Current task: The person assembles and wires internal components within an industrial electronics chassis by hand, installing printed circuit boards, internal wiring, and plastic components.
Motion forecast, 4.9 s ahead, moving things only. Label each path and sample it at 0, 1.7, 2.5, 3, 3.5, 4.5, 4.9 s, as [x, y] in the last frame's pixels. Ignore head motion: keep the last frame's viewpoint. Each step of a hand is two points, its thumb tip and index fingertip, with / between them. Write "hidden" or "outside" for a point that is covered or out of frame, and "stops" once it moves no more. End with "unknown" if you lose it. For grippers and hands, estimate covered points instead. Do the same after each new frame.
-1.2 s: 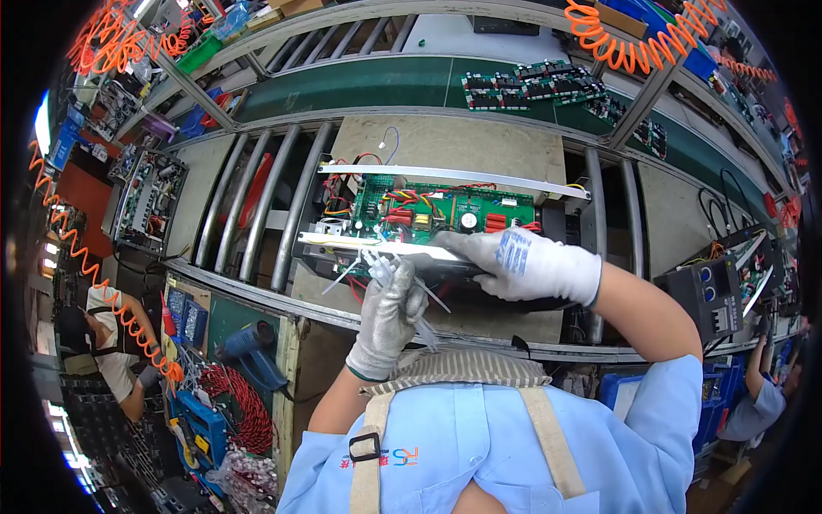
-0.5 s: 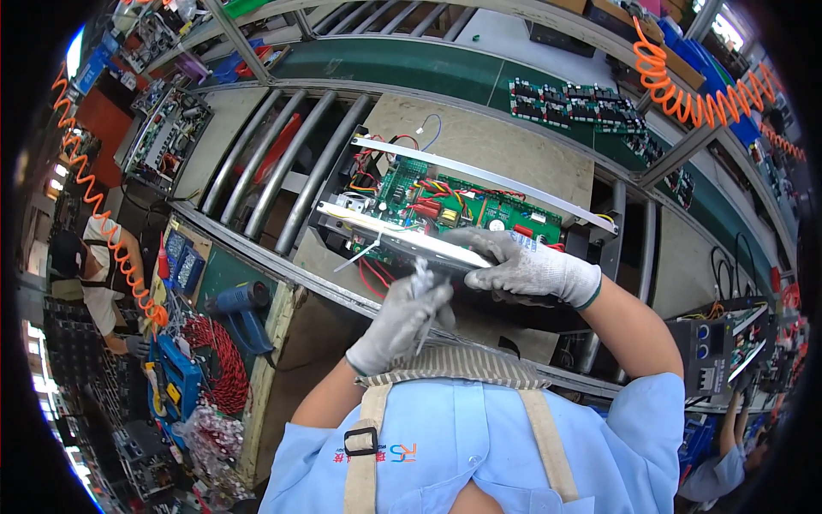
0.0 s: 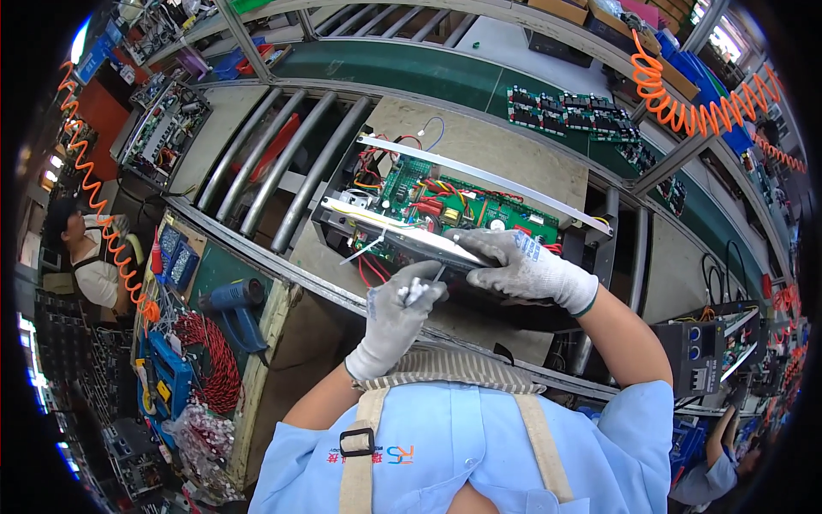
bundle of white zip ties: [414, 294] [431, 318] [445, 297] [461, 272] [466, 306] [479, 290] [471, 284]
white zip tie: hidden hidden [482, 297] [474, 323] [511, 300] [508, 295] [505, 288]
left hand: [438, 279]/[437, 262] [440, 327]/[447, 317] [471, 309]/[476, 308] [489, 281]/[489, 289] [491, 302]/[497, 287] [480, 292]/[490, 241] [480, 292]/[490, 249]
right hand: [474, 277]/[453, 235] [474, 316]/[456, 265] [534, 275]/[533, 256] [511, 257]/[508, 244] [513, 307]/[515, 296] [496, 334]/[493, 323] [498, 312]/[495, 306]

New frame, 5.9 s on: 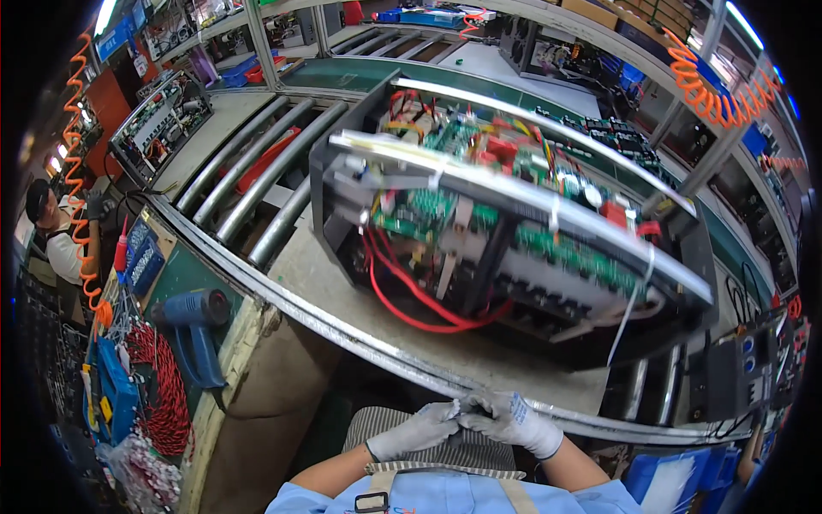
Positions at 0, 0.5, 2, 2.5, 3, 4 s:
bundle of white zip ties: [455, 410] [398, 440] [417, 219] [394, 188] [431, 166] [406, 193]
white zip tie: hidden [472, 476] hidden hidden [459, 216] [456, 293]
left hand: [462, 426]/[464, 423] [425, 441]/[433, 423] [422, 154]/[434, 154] [424, 188]/[429, 177] [435, 200]/[428, 179] [417, 193]/[408, 178]
right hand: [462, 423]/[462, 407] [517, 456]/[518, 455] [489, 194]/[488, 185] [453, 193]/[461, 188] [459, 212]/[469, 202] [476, 275]/[482, 264]

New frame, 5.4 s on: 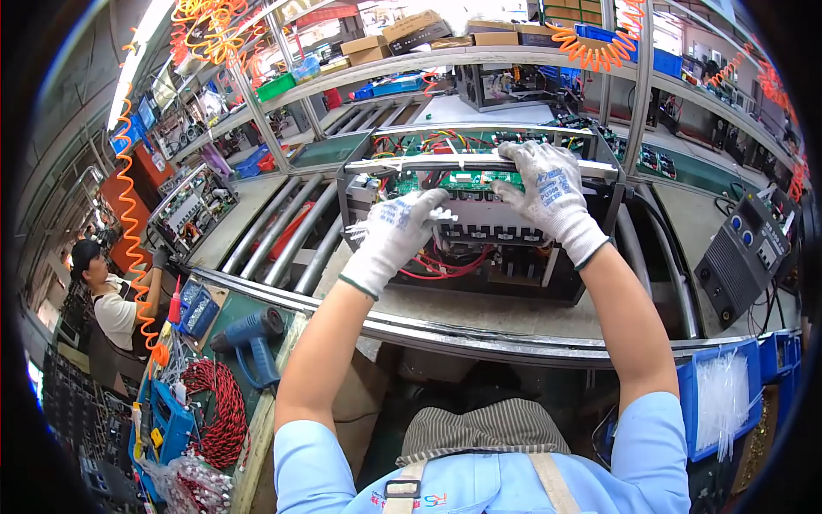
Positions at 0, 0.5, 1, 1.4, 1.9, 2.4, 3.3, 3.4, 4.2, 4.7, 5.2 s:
bundle of white zip ties: [430, 217] [440, 217] [483, 341] [445, 334] [400, 260] [451, 237] [461, 239] [463, 237] [467, 242] [468, 240] [474, 241]
white zip tie: hidden hidden hidden hidden [420, 243] hidden hidden hidden hidden [502, 237] [498, 244]
pair of red wires: [443, 269] [443, 269] [443, 269] [443, 269] [443, 269] [483, 246] [485, 243] [486, 244] [498, 233] stops
left hand: [427, 218]/[443, 193] [439, 213]/[432, 210] [476, 346]/[480, 344] [438, 341]/[447, 337] [424, 264]/[429, 270] [470, 241]/[470, 245] [476, 250]/[475, 254] [477, 252]/[471, 255] [485, 243]/[481, 240] [487, 250]/[485, 249] [489, 256]/[486, 247]
right hand: [500, 184]/[508, 155] [497, 189]/[504, 154] [497, 341]/[490, 317] [522, 331]/[510, 320] [493, 272]/[501, 245] [472, 257]/[481, 254] [502, 237]/[502, 247] [502, 235]/[502, 243] [509, 236]/[509, 240] [508, 247]/[508, 243] [502, 246]/[503, 243]

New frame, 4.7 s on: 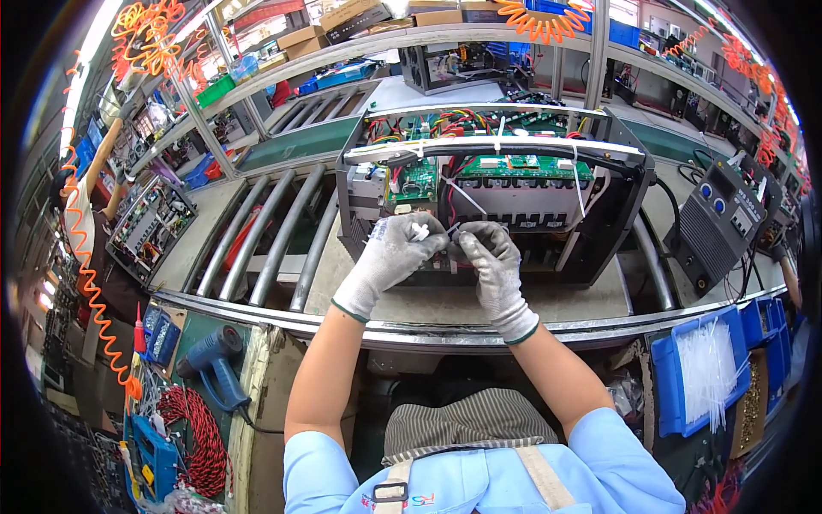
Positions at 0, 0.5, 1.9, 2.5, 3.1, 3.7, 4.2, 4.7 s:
bundle of white zip ties: [419, 231] [425, 232] [428, 242] [401, 265] [382, 323] [399, 254] [418, 243] [419, 263]
white zip tie: [451, 230] [447, 238] hidden [419, 235] stops
pair of red wires: [450, 225] [448, 225] [427, 213] [434, 228] [434, 228] [445, 249] [456, 243] [434, 233]
left hand: [440, 240]/[438, 239] [443, 247]/[439, 237] [434, 246]/[446, 237] [420, 271]/[425, 266] [406, 322]/[409, 317] [422, 248]/[445, 224] [416, 247]/[429, 226] [424, 264]/[423, 254]
right hand: [463, 234]/[462, 231] [455, 234]/[456, 231] [444, 248]/[460, 241] [455, 253]/[468, 232] [491, 301]/[488, 304] [461, 265]/[469, 242] [441, 260]/[445, 243] [458, 238]/[449, 242]

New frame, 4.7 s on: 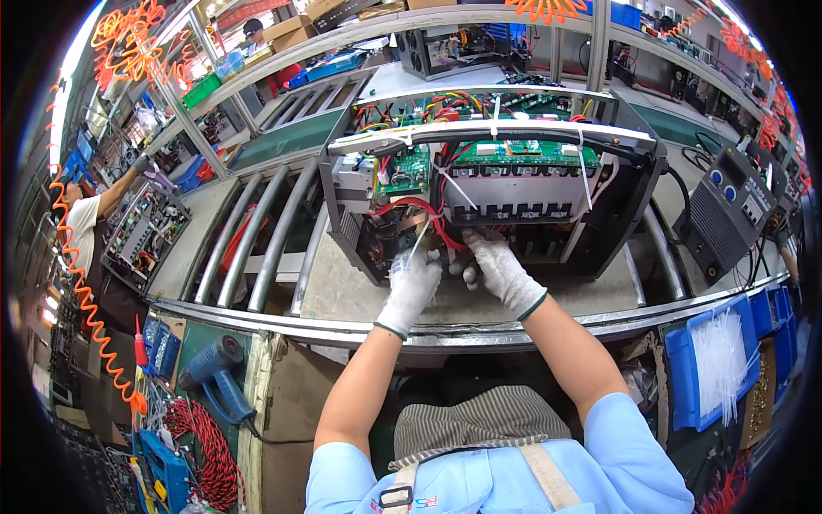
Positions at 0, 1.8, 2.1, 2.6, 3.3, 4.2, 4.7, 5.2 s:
bundle of white zip ties: [424, 258] [430, 248] [422, 260] [447, 258] [463, 343] [479, 365] [463, 286] [480, 260]
white zip tie: hidden [459, 251] [457, 249] [449, 252] [439, 256] stops
white zip tie: hidden hidden hidden hidden hidden [501, 351] [480, 273] [489, 268]
pair of red wires: [439, 229] [434, 209] [437, 211] [447, 218] [456, 237] stops
left hand: [429, 259]/[427, 248] [442, 249]/[433, 243] [435, 254]/[443, 235] [457, 259]/[457, 247] [462, 339]/[466, 326] [493, 367]/[495, 367] [480, 287]/[477, 288] [492, 257]/[487, 252]
right hand: [464, 232]/[455, 236] [459, 244]/[457, 235] [453, 258]/[451, 256] [467, 258]/[467, 230] [472, 349]/[465, 325] [524, 318]/[518, 317] [504, 257]/[501, 242] [497, 231]/[500, 236]

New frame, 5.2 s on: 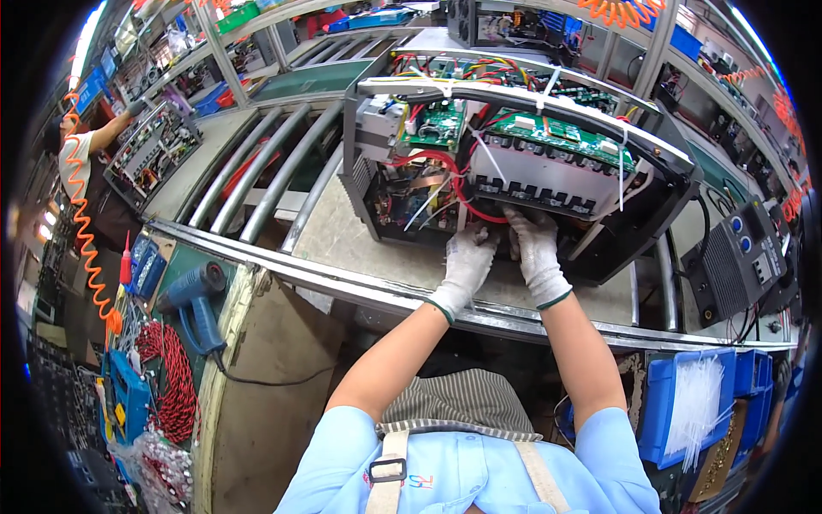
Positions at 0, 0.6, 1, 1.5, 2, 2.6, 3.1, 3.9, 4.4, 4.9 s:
bundle of white zip ties: [479, 236] [503, 238] [484, 240] [451, 244] [480, 250] [454, 302] [399, 246] [415, 200] [477, 257] [526, 231]
white zip tie: [490, 246] [504, 242] [514, 240] [516, 248] [520, 246] stops
left hand: [492, 236]/[488, 230] [517, 241]/[507, 234] [501, 245]/[492, 237] [492, 236]/[481, 206] [511, 260]/[514, 235] [468, 300]/[473, 288] [422, 242]/[426, 238] [449, 195]/[446, 181] [500, 252]/[497, 241] [532, 232]/[544, 214]
right hand: [503, 210]/[505, 216] [531, 237]/[528, 224] [513, 236]/[511, 223] [522, 258]/[517, 254] [528, 269]/[530, 255] [556, 309]/[551, 307] [523, 306]/[523, 289] [469, 293]/[474, 286] [576, 246]/[582, 239] [586, 252]/[622, 244]

